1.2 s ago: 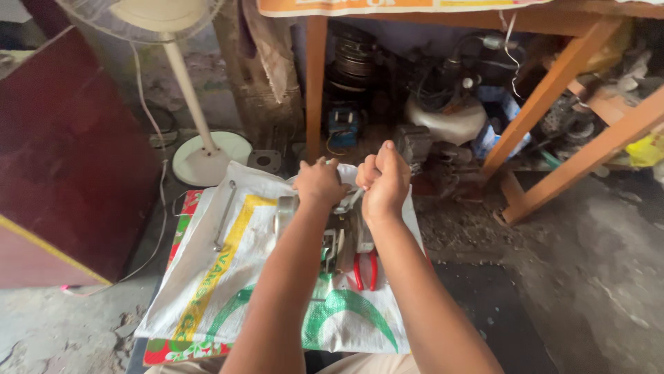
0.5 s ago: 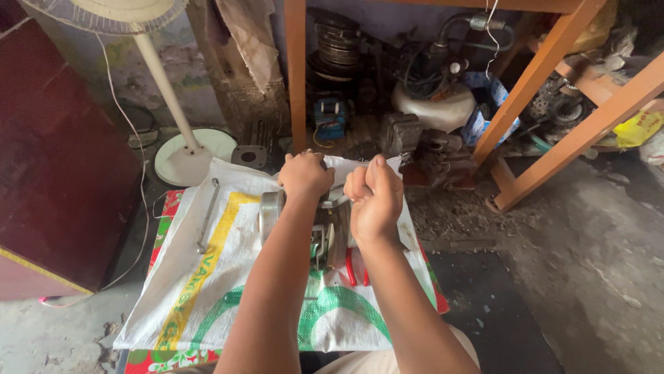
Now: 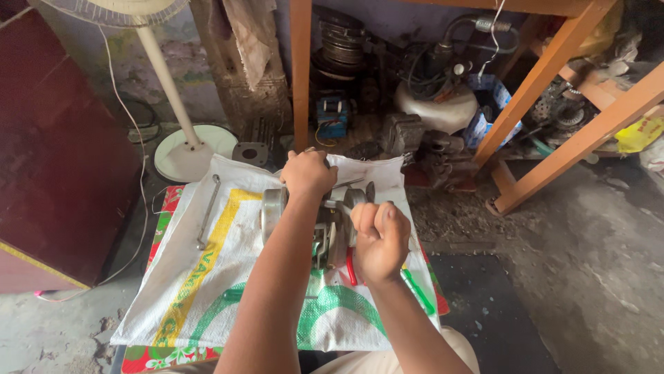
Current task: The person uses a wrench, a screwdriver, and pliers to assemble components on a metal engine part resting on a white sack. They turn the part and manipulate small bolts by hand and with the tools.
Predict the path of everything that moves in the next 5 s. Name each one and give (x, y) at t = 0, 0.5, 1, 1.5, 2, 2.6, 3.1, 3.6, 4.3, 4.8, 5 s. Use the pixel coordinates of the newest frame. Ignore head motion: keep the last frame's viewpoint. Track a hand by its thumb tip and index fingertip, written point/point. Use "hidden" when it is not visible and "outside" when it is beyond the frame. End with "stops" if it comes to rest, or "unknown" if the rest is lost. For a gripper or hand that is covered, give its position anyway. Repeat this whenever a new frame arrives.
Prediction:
silver offset ring wrench: (357, 216) (348, 236) (337, 243) (341, 241) (345, 243) (360, 184) (357, 198) (351, 191) stops
left hand: (336, 171)/(324, 160) (337, 170)/(326, 158) (338, 175)/(326, 152) (339, 177)/(325, 150) (340, 176)/(327, 152) (337, 171)/(325, 152) (323, 180)/(324, 149) (311, 179)/(300, 165) stops
right hand: (393, 209)/(385, 235) (380, 271)/(364, 288) (340, 272)/(341, 267) (334, 255)/(337, 258) (341, 254)/(340, 262) (335, 192)/(337, 180) (332, 205)/(330, 193) (331, 205)/(333, 195) (333, 209)/(337, 194) (337, 203)/(335, 192) (341, 199)/(337, 187)

